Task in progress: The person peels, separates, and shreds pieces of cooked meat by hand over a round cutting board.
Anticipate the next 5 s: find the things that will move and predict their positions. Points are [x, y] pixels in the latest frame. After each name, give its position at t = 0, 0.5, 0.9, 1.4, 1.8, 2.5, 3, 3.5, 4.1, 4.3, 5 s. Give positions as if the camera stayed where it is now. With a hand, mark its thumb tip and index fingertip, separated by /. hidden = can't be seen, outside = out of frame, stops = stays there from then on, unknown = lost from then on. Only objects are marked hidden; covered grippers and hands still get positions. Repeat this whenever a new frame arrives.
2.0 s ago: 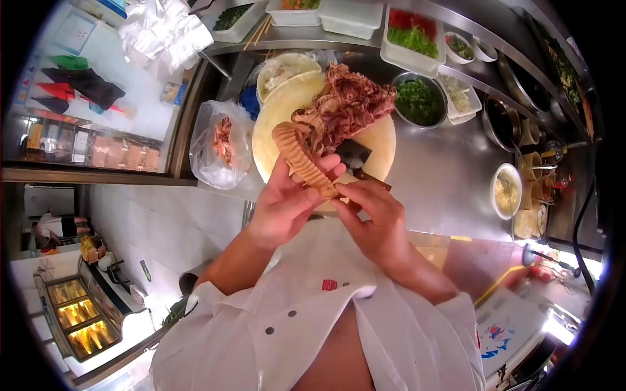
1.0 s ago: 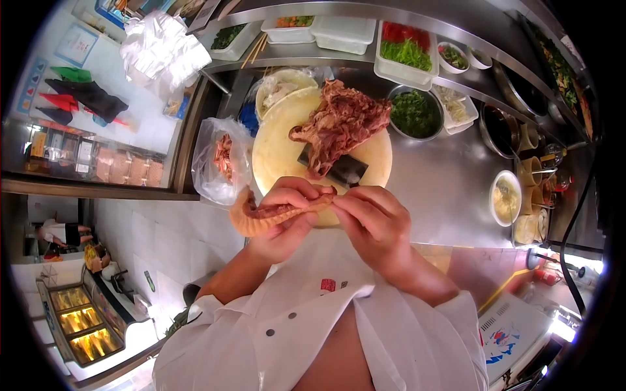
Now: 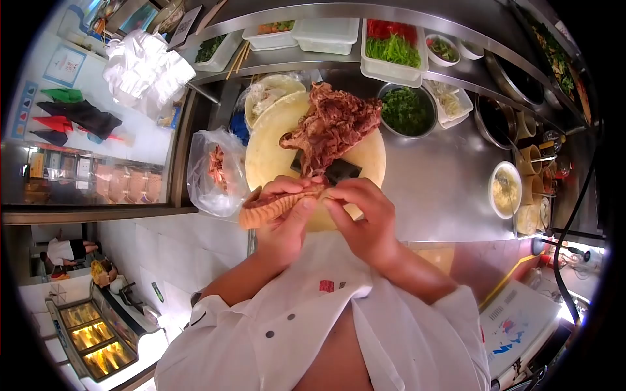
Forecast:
ridged strip of cooked meat: [276, 207] [302, 197] [324, 195] [316, 180] [322, 178] [314, 184] [311, 181] [311, 181] [311, 179] [315, 183] [296, 192]
left hand: [308, 203]/[297, 188] [323, 218]/[335, 194] [322, 201]/[328, 182] [319, 184]/[314, 168] [319, 191]/[319, 177] [316, 187]/[314, 168] [307, 182]/[309, 166] [310, 188]/[310, 169] [307, 189]/[307, 171] [308, 190]/[311, 174] [294, 185]/[296, 169]
right hand: [330, 202]/[332, 191] [338, 189]/[326, 189] [333, 188]/[326, 181] [332, 190]/[331, 178] [334, 190]/[331, 185] [327, 180]/[324, 177] [324, 175]/[322, 170] [318, 184]/[317, 171] [314, 182]/[309, 175] [315, 182]/[312, 180] [306, 176]/[304, 174]

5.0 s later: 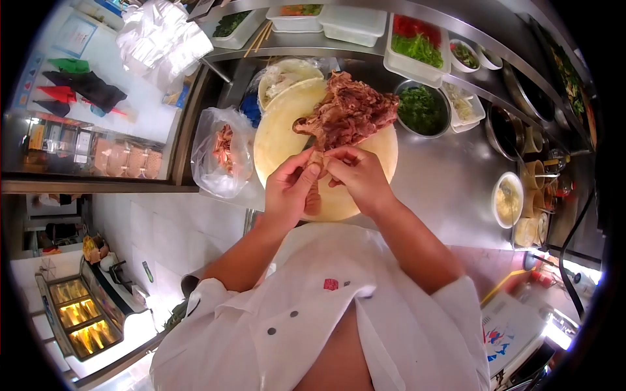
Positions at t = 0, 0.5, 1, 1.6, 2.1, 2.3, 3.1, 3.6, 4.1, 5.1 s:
ridged strip of cooked meat: [314, 176] [263, 202] [236, 204] [288, 170] [297, 165] [301, 159] [296, 166] [291, 166] [290, 171] [283, 165]
left hand: [314, 169]/[315, 152] [260, 184]/[264, 177] [229, 187]/[237, 182] [289, 175]/[287, 160] [290, 174]/[294, 154] [298, 168]/[297, 147] [299, 179]/[298, 159] [291, 180]/[292, 154] [287, 181]/[293, 158] [275, 171]/[288, 153]
right hand: [327, 160]/[323, 159] [291, 114]/[290, 117] [297, 72]/[296, 72] [295, 166]/[293, 159] [308, 168]/[310, 154] [312, 172]/[314, 161] [310, 171]/[310, 163] [303, 181]/[302, 167] [297, 184]/[302, 175] [298, 175]/[299, 163]

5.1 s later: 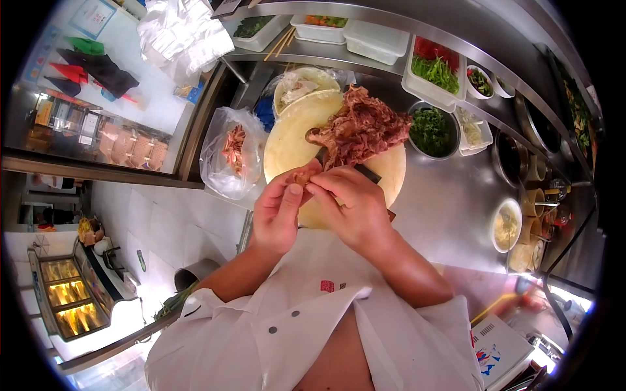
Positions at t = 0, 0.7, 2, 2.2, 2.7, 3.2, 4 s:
left hand: [293, 184]/[306, 167] [304, 192]/[309, 172] [301, 177]/[304, 160] [303, 183]/[305, 163] [303, 187]/[308, 172] [304, 185]/[310, 174] [297, 178]/[299, 162]
right hand: [316, 191]/[319, 179] [314, 194]/[314, 180] [313, 180]/[312, 168] [312, 185]/[312, 169] [309, 193]/[315, 186] [307, 188]/[312, 182] [305, 180]/[310, 172]

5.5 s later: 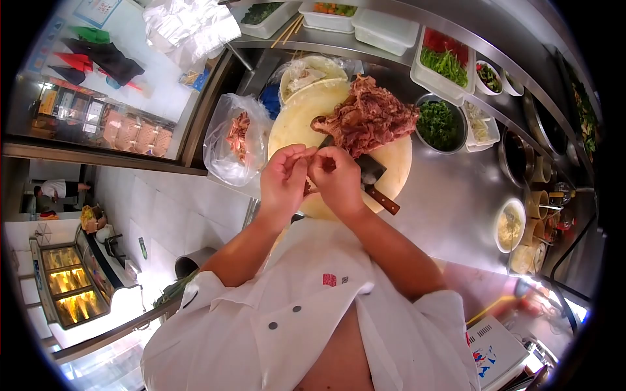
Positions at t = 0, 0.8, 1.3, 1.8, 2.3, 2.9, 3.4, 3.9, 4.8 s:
left hand: [302, 161]/[304, 149] [305, 166]/[307, 157] [303, 173]/[308, 162] [305, 167]/[307, 157] [300, 162]/[300, 153] [307, 171]/[307, 163] [299, 159]/[297, 155] [306, 169]/[303, 162] [318, 162]/[320, 159]
right hand: [313, 161]/[319, 156] [313, 165]/[317, 159] [319, 172]/[319, 167] [316, 166]/[320, 159] [314, 163]/[313, 153] [316, 169]/[318, 162] [321, 158]/[320, 153] [320, 164]/[319, 157] [326, 160]/[326, 156]

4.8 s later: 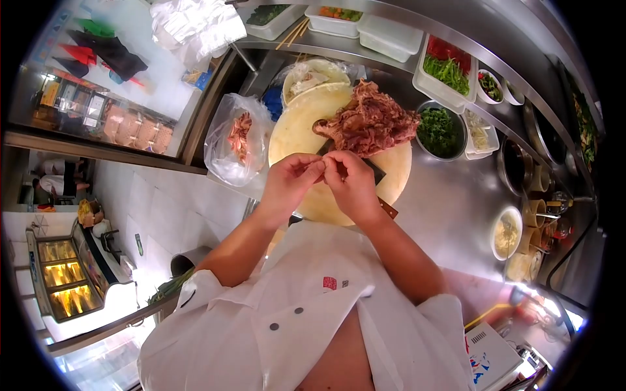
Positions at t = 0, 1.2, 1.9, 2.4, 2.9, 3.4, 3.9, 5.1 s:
ridged strip of cooked meat: [322, 166] [318, 178] [326, 205] [333, 219] [330, 196] [321, 208] [309, 196] [292, 194]
left hand: [320, 165]/[321, 162] [313, 181]/[314, 176] [324, 207]/[323, 208] [328, 214]/[326, 214] [320, 203]/[320, 200] [316, 214]/[316, 209] [294, 197]/[296, 193] [275, 188]/[279, 183]
right hand: [327, 163]/[328, 159] [321, 183]/[322, 175] [330, 209]/[332, 205] [336, 213]/[335, 210] [340, 202]/[338, 200] [324, 214]/[324, 213] [328, 184]/[321, 190] [310, 202]/[304, 180]

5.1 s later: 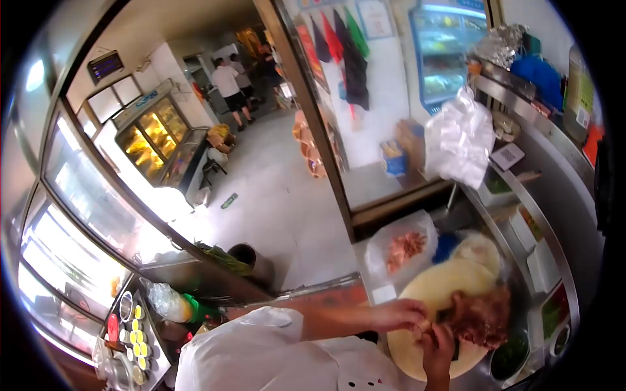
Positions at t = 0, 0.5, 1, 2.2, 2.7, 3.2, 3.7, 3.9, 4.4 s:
ridged strip of cooked meat: [422, 330] [413, 344] [433, 329] [455, 314] [449, 318] [445, 316] [453, 314] [453, 318] [455, 320]
left hand: [423, 321]/[426, 319] [412, 334]/[410, 338] [414, 323]/[423, 321] [438, 328]/[440, 323] [440, 325]/[438, 323] [437, 323]/[431, 324] [443, 325]/[444, 323] [442, 324]/[442, 323] [452, 318]/[448, 324]
right hand: [420, 342]/[432, 327] [415, 348]/[419, 339] [430, 336]/[448, 324] [446, 332]/[455, 334] [449, 329]/[455, 324] [448, 328]/[449, 318] [452, 326]/[458, 323] [451, 326]/[458, 326] [456, 326]/[463, 319]

